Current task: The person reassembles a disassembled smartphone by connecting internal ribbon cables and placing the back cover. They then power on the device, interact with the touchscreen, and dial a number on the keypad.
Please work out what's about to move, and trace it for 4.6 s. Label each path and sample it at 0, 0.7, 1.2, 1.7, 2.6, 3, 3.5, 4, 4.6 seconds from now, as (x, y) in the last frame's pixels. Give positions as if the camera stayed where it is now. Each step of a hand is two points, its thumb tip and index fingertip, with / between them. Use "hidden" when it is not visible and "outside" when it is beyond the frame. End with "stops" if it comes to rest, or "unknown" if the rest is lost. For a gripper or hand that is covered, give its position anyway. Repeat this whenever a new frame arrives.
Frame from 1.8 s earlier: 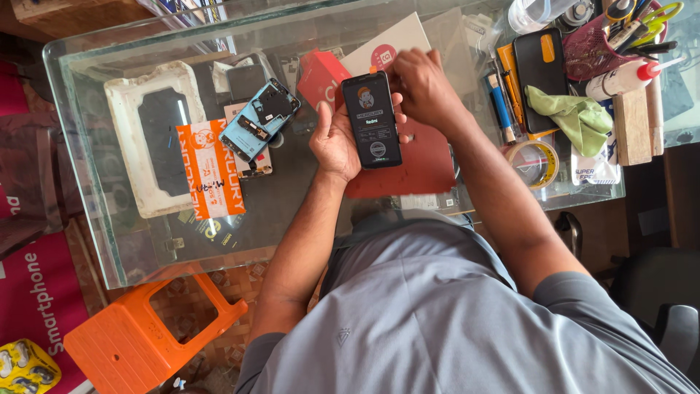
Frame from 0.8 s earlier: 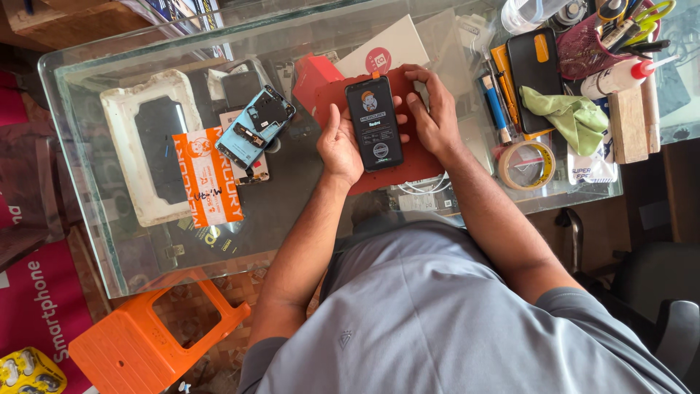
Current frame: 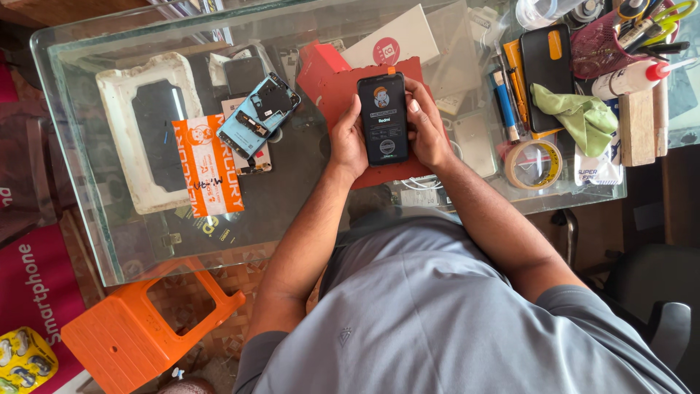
right hand: (412, 101)/(396, 79) (417, 95)/(395, 81) (418, 94)/(395, 81) (417, 94)/(395, 82) (411, 97)/(394, 84) (381, 127)/(393, 84) (411, 87)/(403, 75) (403, 86)/(405, 82) (404, 139)/(403, 134)

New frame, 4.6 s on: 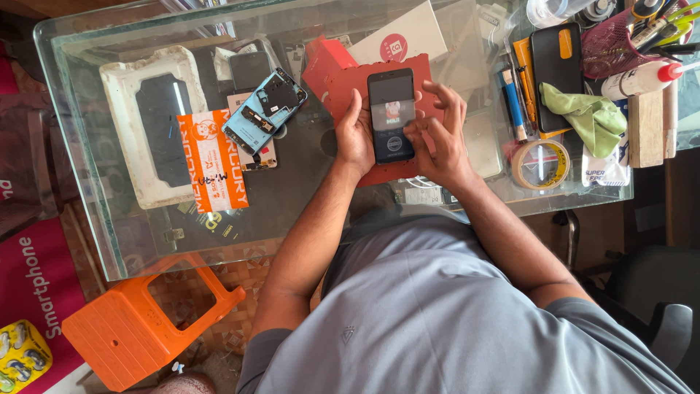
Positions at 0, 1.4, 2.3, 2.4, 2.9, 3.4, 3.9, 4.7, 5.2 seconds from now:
left hand: (351, 89)/(400, 87) (380, 97)/(401, 91) (377, 93)/(404, 90) (371, 91)/(402, 93) (368, 91)/(405, 92) (366, 90)/(405, 92) (359, 89)/(406, 85) (357, 89)/(406, 86) (353, 86)/(396, 77)
right hand: (413, 133)/(413, 129) (411, 131)/(413, 92) (416, 136)/(409, 104) (417, 130)/(412, 92) (402, 122)/(403, 75) (425, 114)/(426, 76) (438, 103)/(427, 82) (435, 101)/(422, 85) (385, 174)/(422, 68)

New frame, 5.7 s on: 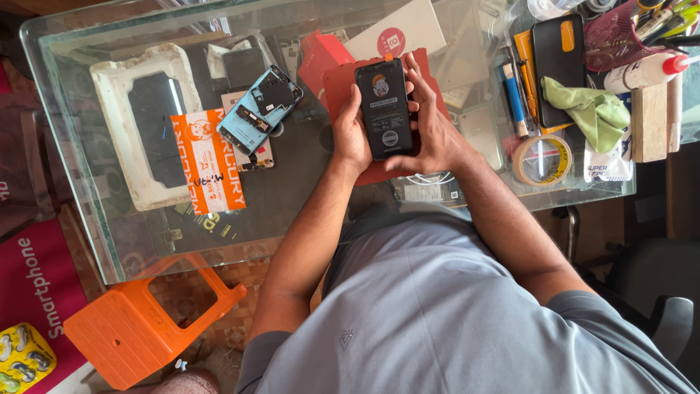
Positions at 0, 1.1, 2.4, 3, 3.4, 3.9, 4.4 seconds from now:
left hand: (349, 84)/(395, 72) (349, 85)/(395, 80) (351, 87)/(389, 81) (351, 85)/(395, 80) (352, 87)/(401, 86) (354, 82)/(405, 81) (354, 85)/(398, 75)
right hand: (386, 168)/(415, 68) (384, 164)/(410, 72) (384, 155)/(405, 76) (392, 143)/(402, 79) (395, 145)/(412, 71) (400, 139)/(419, 64) (408, 131)/(425, 63)

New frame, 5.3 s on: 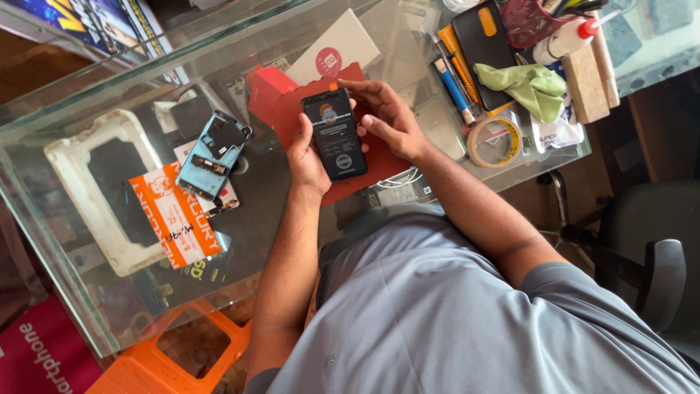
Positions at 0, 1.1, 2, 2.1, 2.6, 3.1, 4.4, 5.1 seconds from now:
left hand: (297, 113)/(338, 97) (307, 116)/(356, 120) (307, 116)/(356, 119) (307, 116)/(356, 119) (299, 115)/(346, 105) (325, 123)/(340, 102) (286, 116)/(335, 100) (293, 113)/(346, 104)
right hand: (364, 118)/(353, 85) (362, 115)/(356, 95) (364, 115)/(357, 95) (363, 114)/(357, 95) (369, 114)/(350, 88) (358, 121)/(354, 123) (356, 122)/(356, 127) (356, 128)/(357, 132)

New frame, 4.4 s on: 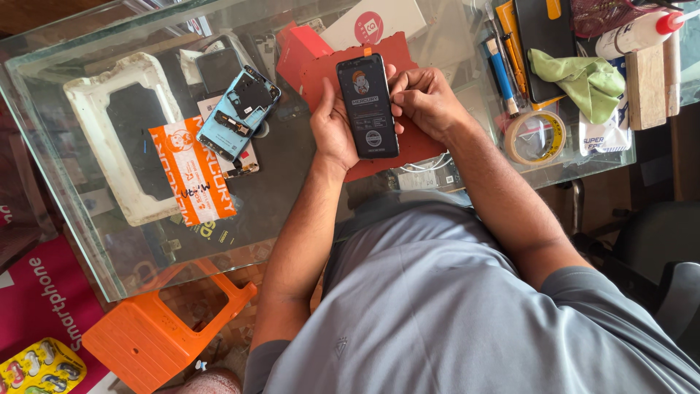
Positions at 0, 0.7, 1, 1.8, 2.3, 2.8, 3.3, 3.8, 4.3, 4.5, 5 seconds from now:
black smartphone with printed screen film: (367, 107) (369, 111) (369, 112) (371, 113) (369, 113) (371, 111) (368, 122) (386, 128) (391, 127) (384, 131) (373, 109)
left hand: (323, 78)/(379, 68) (332, 76)/(389, 74) (332, 76)/(390, 77) (335, 77)/(393, 76) (335, 77)/(392, 78) (331, 81)/(384, 74) (328, 134)/(351, 101) (396, 175)/(376, 152) (403, 177)/(383, 149) (396, 162)/(377, 136) (358, 85)/(361, 101)
right hand: (397, 95)/(396, 101) (396, 102)/(397, 106) (395, 104)/(396, 105) (397, 106)/(398, 110) (394, 107)/(399, 109) (398, 100)/(394, 99) (384, 130)/(390, 116) (398, 121)/(408, 119) (395, 134)/(413, 120) (396, 123)/(402, 117) (378, 120)/(394, 97)

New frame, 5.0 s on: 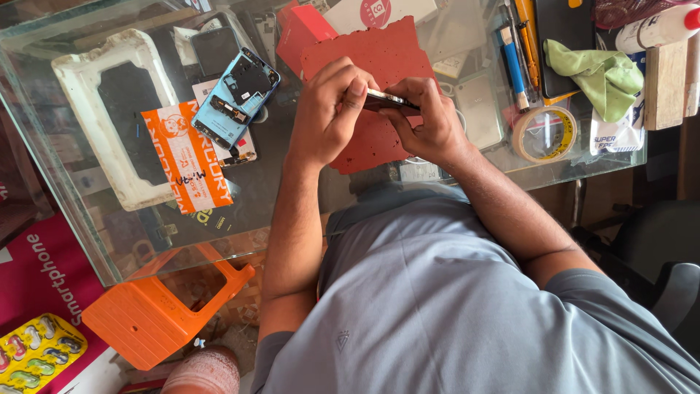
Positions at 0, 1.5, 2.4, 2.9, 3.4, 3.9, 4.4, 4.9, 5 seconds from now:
black smartphone with printed screen film: (381, 101) (388, 98) (391, 99) (380, 90) (378, 97) (388, 109) (394, 107) (387, 104) (384, 103)
left hand: (366, 77)/(368, 93) (381, 68)/(373, 91) (383, 69)/(375, 93) (351, 18)/(355, 39) (314, 66)/(366, 59) (352, 78)/(384, 66) (358, 83)/(390, 72) (346, 77)/(390, 65) (342, 76)/(396, 63)
right hand: (385, 111)/(403, 88) (403, 88)/(399, 95) (407, 87)/(397, 90) (395, 120)/(382, 92) (397, 109)/(376, 79) (406, 78)/(382, 85) (400, 84)/(383, 91) (387, 130)/(379, 84) (390, 137)/(380, 80)

